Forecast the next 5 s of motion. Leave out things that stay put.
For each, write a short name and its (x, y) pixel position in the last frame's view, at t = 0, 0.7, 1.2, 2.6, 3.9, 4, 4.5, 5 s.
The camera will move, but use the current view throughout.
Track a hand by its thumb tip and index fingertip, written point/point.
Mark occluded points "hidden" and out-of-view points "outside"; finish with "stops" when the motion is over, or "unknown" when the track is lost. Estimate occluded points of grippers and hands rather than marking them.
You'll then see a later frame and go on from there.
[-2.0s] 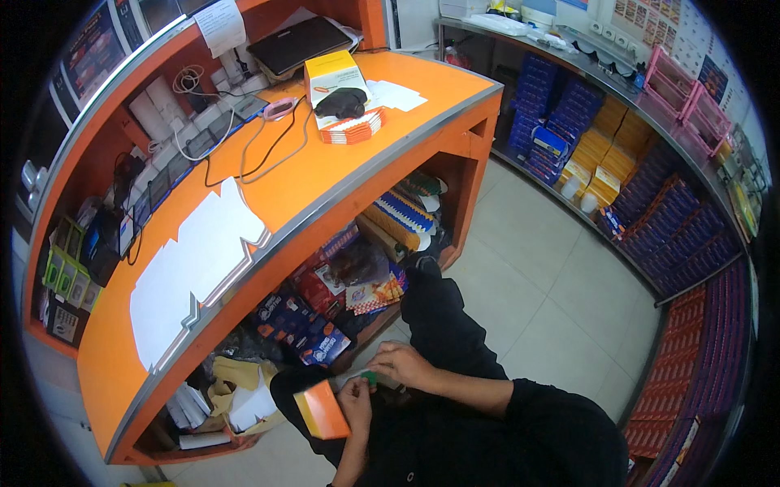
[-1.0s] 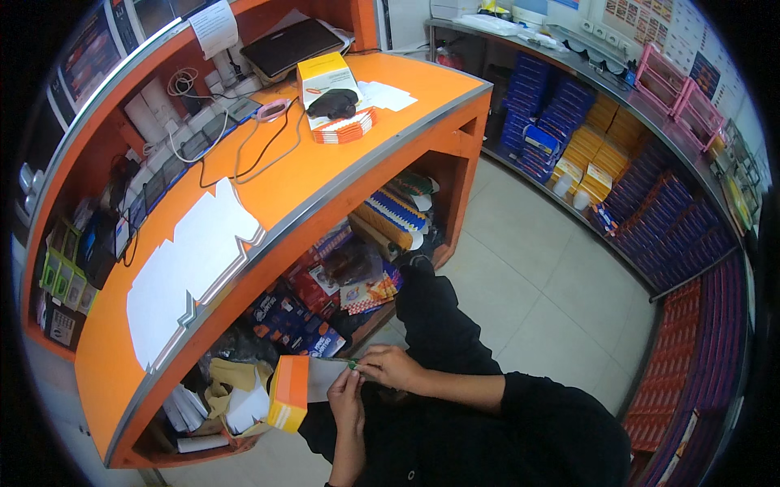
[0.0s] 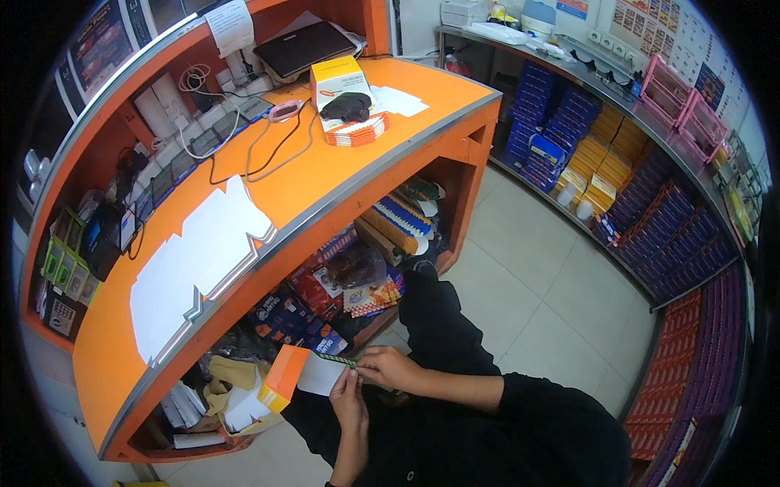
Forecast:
orange, yellow and white printed carton: (300, 375) (291, 375) (375, 347) (413, 285) (348, 87) (349, 89) (342, 83) (339, 86)
black stone-like weight: (347, 107) (347, 107) (347, 107) (347, 107) (305, 91) (312, 92) (307, 118) (301, 124)
left hand: (350, 370)/(351, 363) (340, 367)/(341, 359) (336, 364)/(354, 357) (313, 256)/(299, 181) (290, 67)/(308, 82) (295, 69)/(317, 80) (283, 107)/(307, 103) (284, 101)/(299, 107)
right hand: (360, 372)/(360, 367) (357, 375)/(347, 365) (384, 329)/(387, 292) (460, 265)/(453, 261) (373, 101)/(363, 94) (373, 101)/(362, 94) (349, 117)/(360, 110) (335, 139)/(336, 120)

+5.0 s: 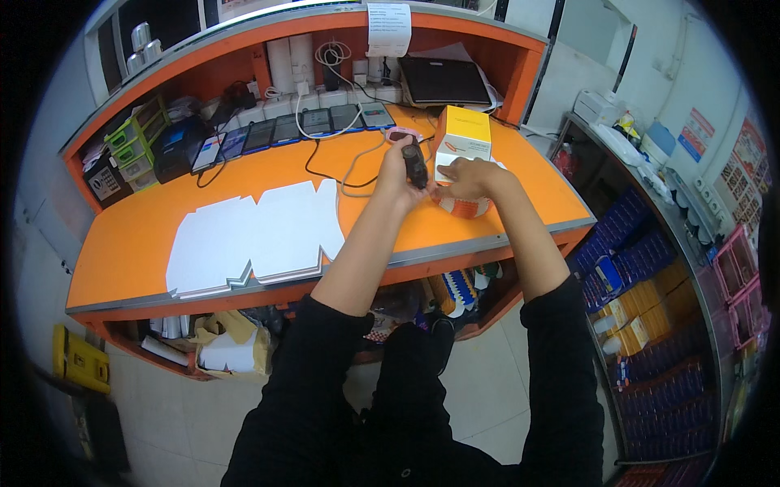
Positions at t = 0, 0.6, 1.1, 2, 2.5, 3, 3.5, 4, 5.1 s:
orange, yellow and white printed carton: (464, 149) (459, 145) (457, 157) (441, 158) stops
black stone-like weight: (414, 164) (474, 175) (459, 176) stops
bunch of flat white carton blanks: (255, 236) (255, 236) (255, 236) (243, 237) (242, 238) (232, 241) (242, 228) (241, 229) (231, 218)
left hand: (410, 135)/(420, 147) (478, 191)/(458, 165) (343, 242)/(333, 195) (293, 254)/(290, 248) (294, 254)/(291, 247) (286, 260)/(279, 247) (284, 268)/(282, 256) (282, 257)/(277, 258) (227, 293)/(249, 284)
right hand: (438, 194)/(446, 172) (475, 128)/(474, 119) (452, 120)/(453, 113) (327, 243)/(320, 248) (328, 240)/(322, 248) (320, 237)/(313, 229) (323, 259)/(320, 249) (322, 246)/(328, 250) (341, 233)/(332, 226)

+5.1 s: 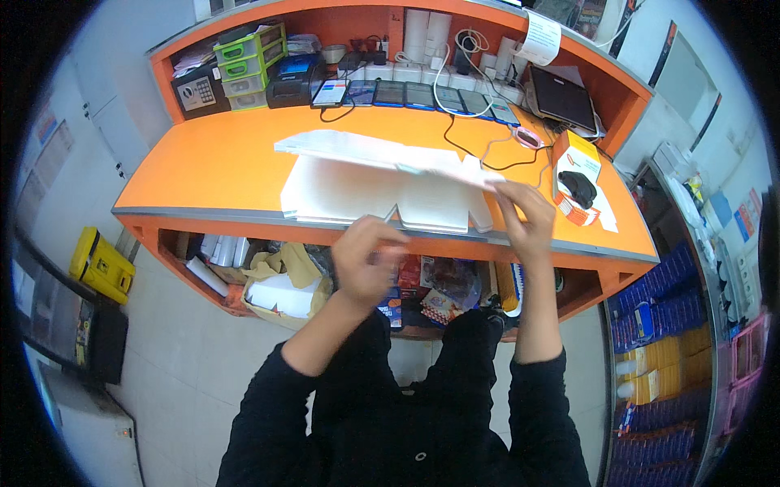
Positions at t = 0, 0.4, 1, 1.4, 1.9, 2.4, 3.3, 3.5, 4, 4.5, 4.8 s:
bunch of flat white carton blanks: (390, 156) (388, 192) (400, 146) (404, 140) (409, 202) (399, 198) (345, 194) (394, 147) (455, 144) (408, 167) (432, 174)
left hand: (389, 224)/(398, 224) (291, 220)/(296, 188) (302, 161)/(286, 131) (298, 154)/(283, 134) (419, 212)/(424, 185) (422, 216)/(421, 189) (374, 225)/(374, 190) (321, 176)/(297, 134) (345, 160)/(348, 134) (322, 172)/(331, 154) (354, 174)/(358, 157)
right hand: (496, 203)/(491, 195) (515, 215)/(525, 181) (504, 166)/(507, 145) (510, 159)/(513, 144) (491, 185)/(491, 191) (493, 176)/(501, 174) (314, 146)/(318, 157) (510, 130)/(474, 120) (619, 151)/(549, 107) (522, 168)/(527, 163) (413, 140)/(403, 107)

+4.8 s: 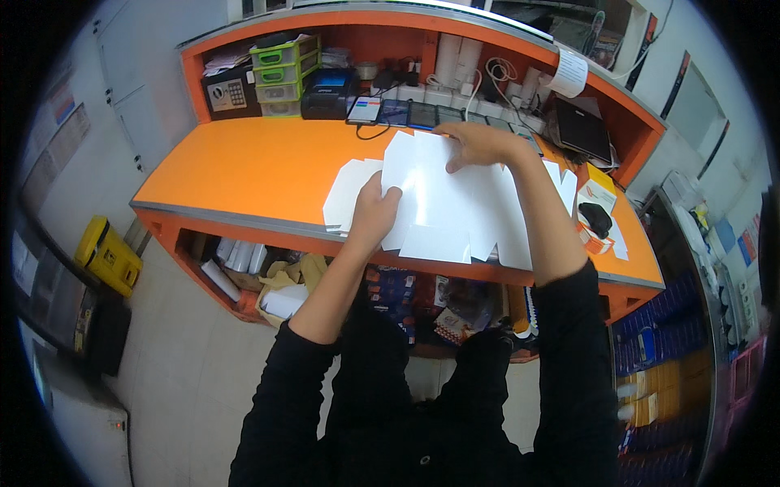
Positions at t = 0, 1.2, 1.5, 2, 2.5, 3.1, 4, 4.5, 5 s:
bunch of flat white carton blanks: (469, 201) (465, 232) (458, 229) (465, 226) (461, 218) (461, 221) (505, 192) (445, 212) (457, 226)
left hand: (396, 195)/(398, 178) (434, 213)/(433, 196) (436, 218)/(432, 197) (434, 219)/(432, 196) (482, 228)/(474, 199) (502, 235)/(498, 210) (429, 126)/(422, 117) (381, 179)/(372, 159) (376, 187)/(381, 176)
right hand: (452, 167)/(443, 133) (461, 206)/(446, 195) (472, 180)/(460, 177) (505, 200)/(492, 179) (505, 197)/(502, 186) (539, 207)/(530, 201) (556, 156)/(553, 132) (415, 171)/(411, 156) (425, 220)/(425, 217)

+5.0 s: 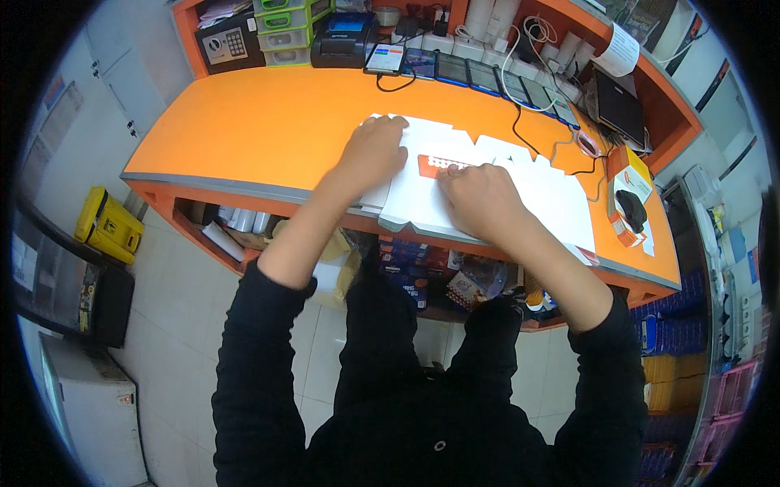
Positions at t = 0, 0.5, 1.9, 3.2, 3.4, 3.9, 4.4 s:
bunch of flat white carton blanks: (494, 201) (491, 203) (477, 199) (481, 194) (495, 198) (459, 170) (467, 185)
orange, yellow and white printed carton: hidden hidden hidden hidden hidden (506, 197) (520, 159)
left hand: (401, 148)/(407, 135) (450, 168)/(455, 155) (471, 181)/(478, 156) (553, 250)/(539, 203) (535, 278)/(551, 245) (526, 228)/(513, 202) (551, 151)/(537, 141)
right hand: (458, 192)/(458, 188) (464, 192)/(457, 190) (533, 191)/(524, 162) (589, 229)/(575, 211) (606, 247)/(602, 225) (589, 242)/(582, 232) (526, 250)/(531, 232)

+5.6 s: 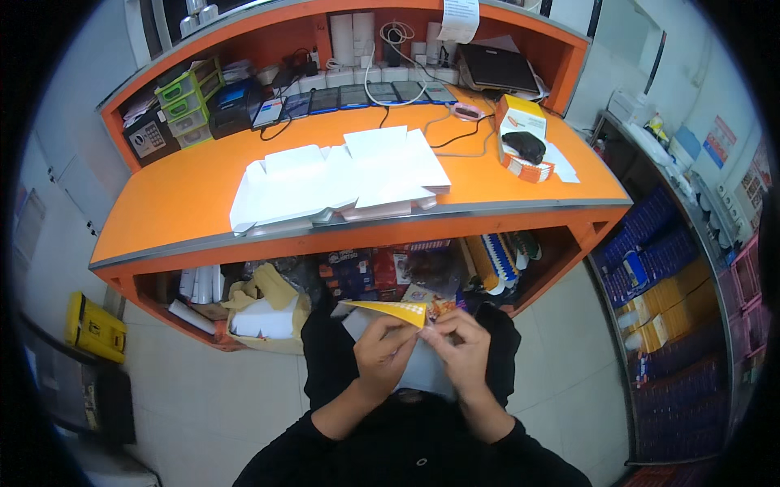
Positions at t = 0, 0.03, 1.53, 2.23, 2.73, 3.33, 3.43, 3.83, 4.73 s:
orange, yellow and white printed carton: (396, 331) (396, 332) (390, 322) (373, 332) (409, 374) (347, 319) (351, 323) (360, 360) (350, 349)
left hand: (411, 331)/(410, 323) (415, 332)/(415, 322) (411, 338)/(407, 318) (416, 339)/(398, 312) (426, 376)/(437, 348) (388, 334)/(375, 314) (389, 328)/(373, 312) (392, 362)/(378, 328) (394, 373)/(381, 340)
right hand: (426, 328)/(431, 325) (427, 328)/(431, 325) (441, 334)/(441, 326) (426, 342)/(417, 324) (451, 358)/(433, 317) (418, 346)/(407, 317) (424, 337)/(417, 316) (416, 337)/(417, 328) (403, 345)/(397, 321)

